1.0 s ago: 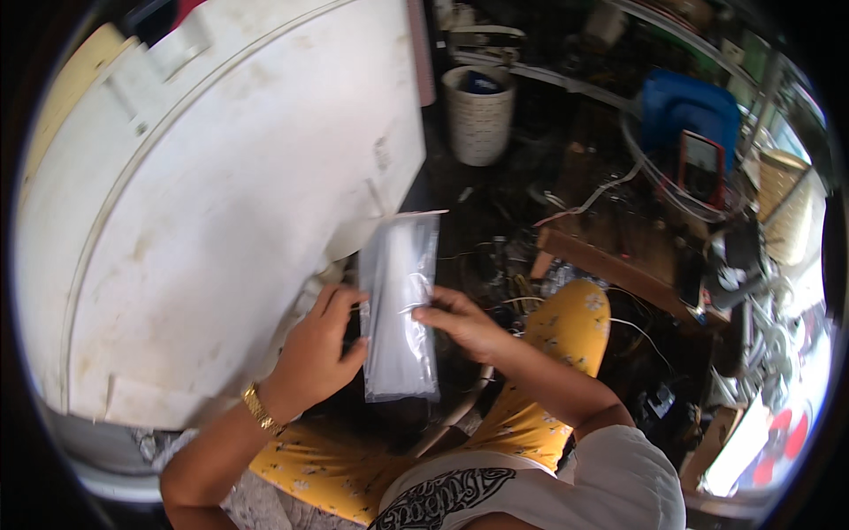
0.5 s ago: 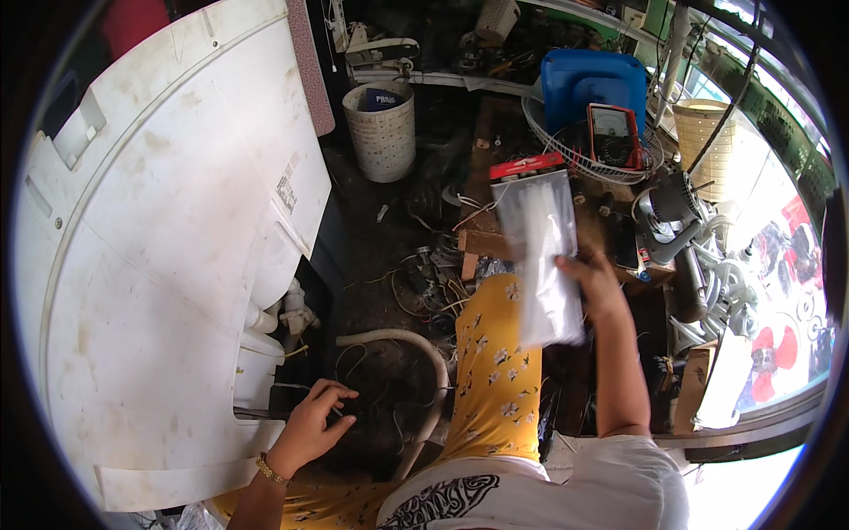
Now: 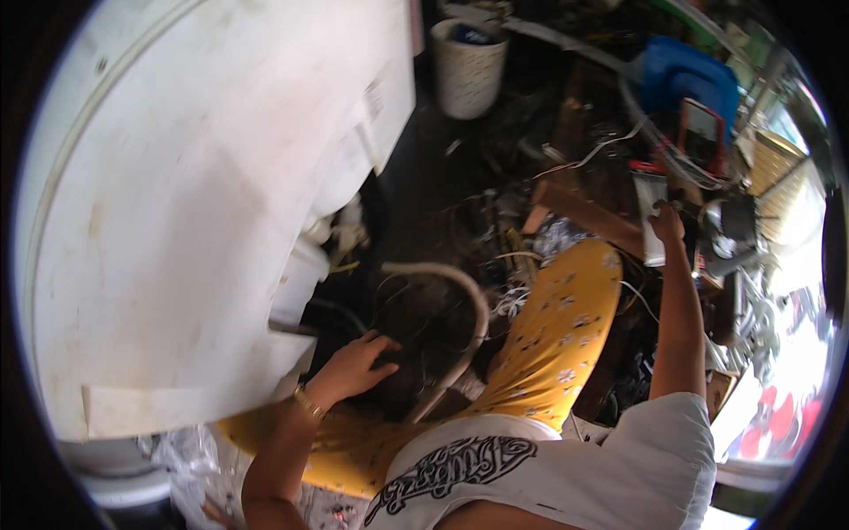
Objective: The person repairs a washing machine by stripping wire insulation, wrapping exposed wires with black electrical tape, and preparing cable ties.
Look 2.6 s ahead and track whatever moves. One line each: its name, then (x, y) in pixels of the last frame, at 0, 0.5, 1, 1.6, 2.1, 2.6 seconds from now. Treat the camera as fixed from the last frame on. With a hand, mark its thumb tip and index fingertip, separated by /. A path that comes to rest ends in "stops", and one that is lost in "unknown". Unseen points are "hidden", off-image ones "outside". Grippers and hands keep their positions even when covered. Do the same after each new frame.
roll of black electrical tape: hidden (559, 174) hidden hidden (446, 291) (438, 291)
bundle of colored wires: (332, 314) (332, 314) (325, 323) (345, 306) (353, 289) (351, 280)
left hand: (394, 370)/(394, 353) (405, 388)/(403, 377) (378, 324)/(380, 304) (368, 330)/(369, 317) (404, 325)/(395, 310) (379, 313)/(379, 309)
right hand: (650, 213)/(658, 200) (544, 185)/(546, 176) (457, 313)/(450, 302) (415, 298)/(414, 306) (425, 260)/(435, 278) (422, 261)/(420, 273)

